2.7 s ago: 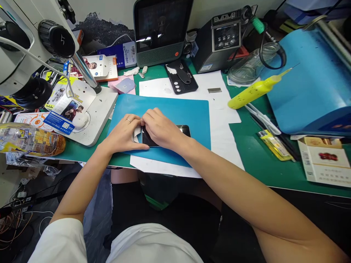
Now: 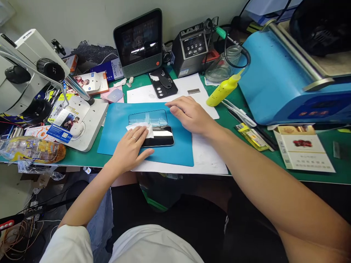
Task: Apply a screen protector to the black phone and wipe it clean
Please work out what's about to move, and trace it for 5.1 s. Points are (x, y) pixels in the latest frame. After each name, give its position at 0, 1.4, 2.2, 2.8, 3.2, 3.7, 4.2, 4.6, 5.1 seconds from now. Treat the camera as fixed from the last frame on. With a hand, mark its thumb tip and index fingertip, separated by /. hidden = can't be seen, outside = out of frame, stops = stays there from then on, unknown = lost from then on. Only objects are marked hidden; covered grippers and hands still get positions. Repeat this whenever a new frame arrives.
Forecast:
white cleaning cloth: (140, 131) (138, 132) (139, 132) (139, 133) (138, 135) (137, 137) (137, 136) (144, 140) (148, 133)
left hand: (155, 152)/(150, 131) (159, 158)/(145, 134) (149, 141)/(145, 131) (138, 145)/(142, 132) (137, 149)/(141, 134) (136, 151)/(140, 135) (137, 151)/(140, 135) (146, 156)/(147, 138) (155, 152)/(153, 135)
right hand: (172, 109)/(163, 109) (169, 138)/(167, 126) (167, 133)/(168, 128) (167, 131)/(168, 128) (167, 129)/(167, 127) stops

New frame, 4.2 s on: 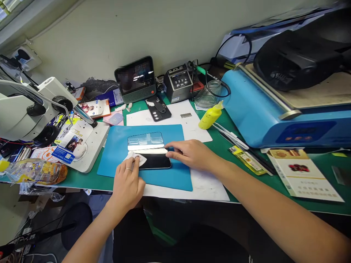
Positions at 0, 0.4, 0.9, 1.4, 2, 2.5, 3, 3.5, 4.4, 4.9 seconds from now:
white cleaning cloth: (136, 159) (143, 163) (146, 155) (160, 152) (162, 149) (161, 149) (132, 158) (161, 153) (137, 155) (141, 154)
left hand: (137, 173)/(140, 157) (145, 179)/(147, 160) (155, 175)/(152, 157) (187, 177)/(169, 153) (186, 173)/(170, 149) (182, 174)/(169, 151) (142, 175)/(134, 156) (188, 181)/(168, 155) (158, 179)/(141, 158) (165, 183)/(145, 158)
right hand: (165, 153)/(165, 150) (165, 152)/(164, 150) (164, 151)/(163, 149) (164, 153)/(167, 153) (169, 147)/(166, 151) (171, 147)/(165, 142) (170, 148)/(163, 139) (174, 150)/(165, 144) (171, 149)/(164, 146) (173, 146)/(164, 137)

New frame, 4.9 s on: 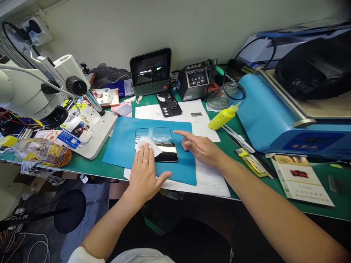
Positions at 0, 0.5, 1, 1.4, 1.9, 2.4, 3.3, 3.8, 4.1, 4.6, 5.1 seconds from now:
white cleaning cloth: (148, 145) (159, 151) (150, 149) (149, 149) (145, 146) (142, 147) (162, 154) (169, 145) (155, 147) (154, 149) (180, 149)
left hand: (171, 174)/(151, 150) (179, 181)/(163, 153) (174, 180)/(157, 152) (170, 186)/(156, 156) (165, 175)/(153, 151) (154, 167)/(149, 151) (172, 179)/(169, 161) (195, 176)/(177, 149) (172, 170)/(163, 148) (169, 176)/(159, 153) (208, 187)/(185, 155)
right hand: (184, 140)/(172, 132) (184, 142)/(172, 135) (184, 141)/(171, 134) (183, 141)/(171, 135) (184, 141)/(171, 135) (183, 141)/(171, 137) stops

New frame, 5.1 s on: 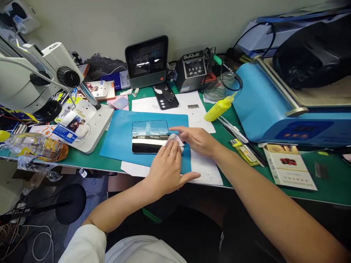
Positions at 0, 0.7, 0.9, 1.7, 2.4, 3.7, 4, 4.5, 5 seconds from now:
white cleaning cloth: (175, 141) (157, 137) (141, 140) (146, 134) (160, 138) (169, 141) (168, 135) (136, 141) (165, 146)
left hand: (200, 176)/(180, 147) (181, 166)/(163, 141) (159, 164)/(147, 142) (168, 158)/(153, 137) (184, 164)/(166, 141) (193, 173)/(178, 147) (185, 157)/(173, 137) (144, 164)/(141, 144) (183, 182)/(171, 151)
right hand: (180, 133)/(168, 131) (173, 138)/(167, 133) (169, 153)/(166, 136) (169, 152)/(166, 136) (169, 151)/(168, 138) (176, 148)/(166, 136) (178, 143)/(168, 124) (171, 151)/(166, 133) (172, 156)/(165, 129)

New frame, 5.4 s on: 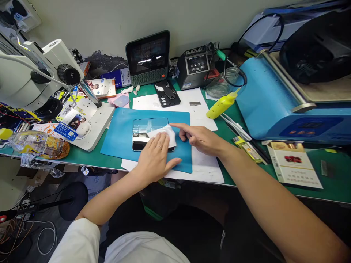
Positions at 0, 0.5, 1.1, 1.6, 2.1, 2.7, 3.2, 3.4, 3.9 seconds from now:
white cleaning cloth: (165, 134) (139, 143) (154, 139) (149, 143) (141, 142) (152, 142) (153, 138) (164, 141) (167, 142)
left hand: (182, 160)/(169, 137) (152, 168)/(145, 145) (172, 164)/(158, 140) (158, 159)/(153, 145) (159, 161)/(150, 137) (170, 165)/(158, 137) (174, 157)/(161, 132) (189, 169)/(171, 137) (190, 168)/(176, 138)
right hand: (191, 138)/(169, 126) (174, 146)/(167, 130) (178, 144)/(168, 131) (179, 143)/(167, 131) stops

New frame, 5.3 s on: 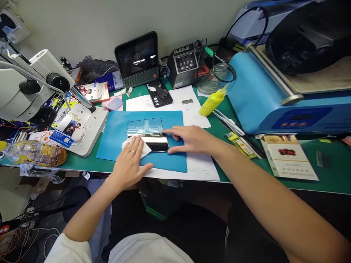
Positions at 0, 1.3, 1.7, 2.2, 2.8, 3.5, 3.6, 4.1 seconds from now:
white cleaning cloth: (137, 145) (136, 150) (158, 139) (130, 147) (116, 145) (120, 141) stops
left hand: (153, 163)/(145, 139) (160, 175)/(146, 144) (189, 166)/(169, 136) (146, 164)/(135, 141) (117, 142)/(119, 141) (126, 136)/(130, 122) (126, 136)/(132, 122) (125, 130)/(132, 116)
right hand: (166, 151)/(161, 134) (164, 150)/(161, 134) (169, 148)/(161, 128) (174, 141)/(163, 126) (164, 133)/(160, 120) (161, 120)/(155, 111) (159, 121)/(155, 111) (156, 126)/(152, 112)

